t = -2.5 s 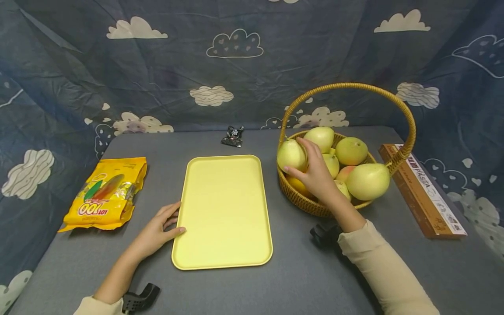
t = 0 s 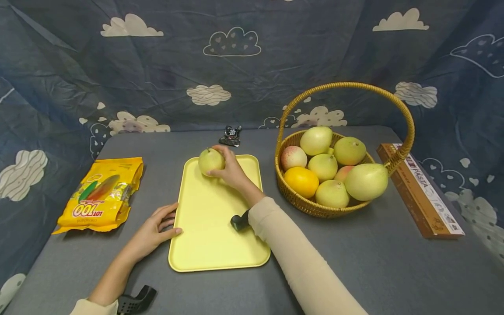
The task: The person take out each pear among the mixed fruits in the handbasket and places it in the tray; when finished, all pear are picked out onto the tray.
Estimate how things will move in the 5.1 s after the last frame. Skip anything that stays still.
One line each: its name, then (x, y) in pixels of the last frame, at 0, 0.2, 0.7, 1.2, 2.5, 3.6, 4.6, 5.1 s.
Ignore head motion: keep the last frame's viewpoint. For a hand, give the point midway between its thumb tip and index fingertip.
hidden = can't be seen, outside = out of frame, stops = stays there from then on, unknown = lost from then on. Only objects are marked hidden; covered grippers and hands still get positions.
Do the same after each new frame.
pale green pear: (366, 182) (366, 182) (366, 182) (366, 182) (366, 181) (364, 184) (303, 166) (240, 156)
right hand: (218, 160) (217, 159) (223, 153) (285, 170) (380, 172) (367, 179) (310, 166) (247, 151)

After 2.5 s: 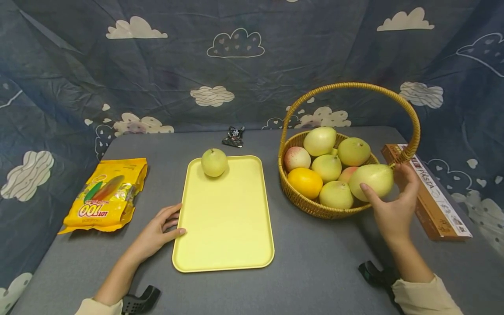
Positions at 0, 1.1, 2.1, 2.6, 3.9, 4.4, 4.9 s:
pale green pear: (371, 182) (368, 184) (307, 167) (244, 156) (239, 161) stops
right hand: (385, 173) (371, 179) (314, 167) (250, 151) (246, 156) (250, 152) (299, 155)

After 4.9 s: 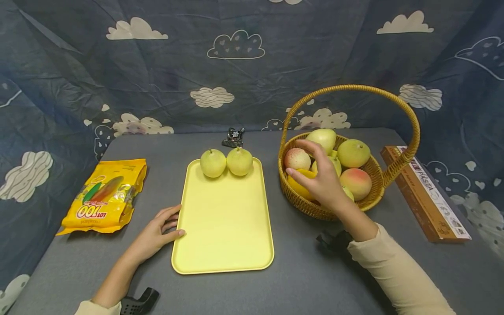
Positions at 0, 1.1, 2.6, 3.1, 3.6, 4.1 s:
pale green pear: (354, 153) (353, 154) (350, 155) (272, 164) (227, 184) (219, 189)
right hand: (300, 156) (357, 146) (352, 150) (275, 159) (229, 179) (223, 184)

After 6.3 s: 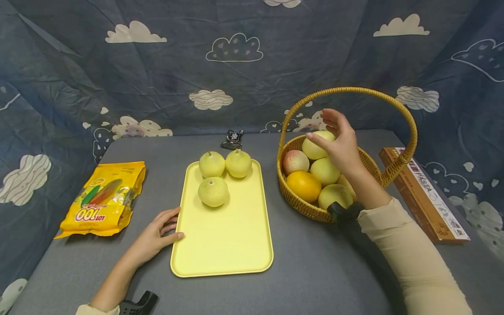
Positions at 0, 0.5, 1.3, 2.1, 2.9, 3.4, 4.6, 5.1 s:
pale green pear: (318, 145) (318, 145) (318, 145) (318, 144) (298, 152) (251, 181) (243, 188) (242, 188)
right hand: (320, 123) (328, 125) (331, 134) (326, 137) (304, 149) (257, 178) (253, 181) (309, 176)

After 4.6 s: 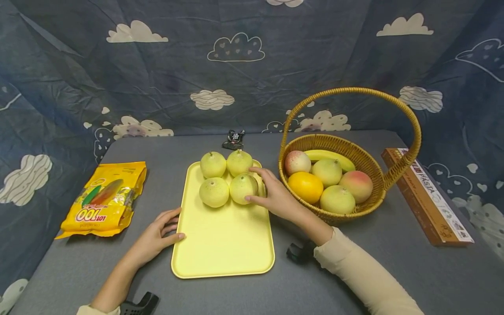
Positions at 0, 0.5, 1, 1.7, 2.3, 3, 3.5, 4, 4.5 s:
pale green pear: (337, 199) (337, 199) (337, 199) (336, 200) (340, 197) (296, 204) (239, 224) (222, 228) (215, 228)
right hand: (255, 182) (311, 177) (343, 185) (337, 194) (341, 192) (297, 200) (240, 221) (224, 224) (216, 224)

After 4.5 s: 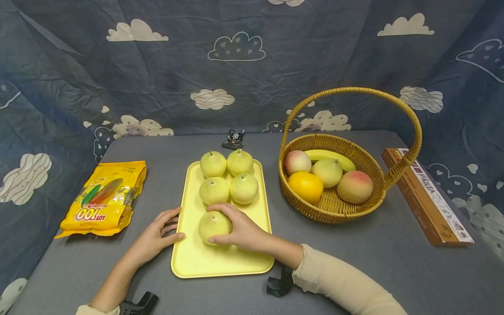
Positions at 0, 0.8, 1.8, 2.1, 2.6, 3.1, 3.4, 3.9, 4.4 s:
pale green pear: (327, 173) (327, 173) (327, 173) (327, 173) (327, 172) (334, 167) (337, 163) (300, 187) (261, 221)
right hand: (216, 224) (271, 192) (339, 162) (337, 163) (333, 169) (340, 163) (342, 160) (304, 184) (265, 218)

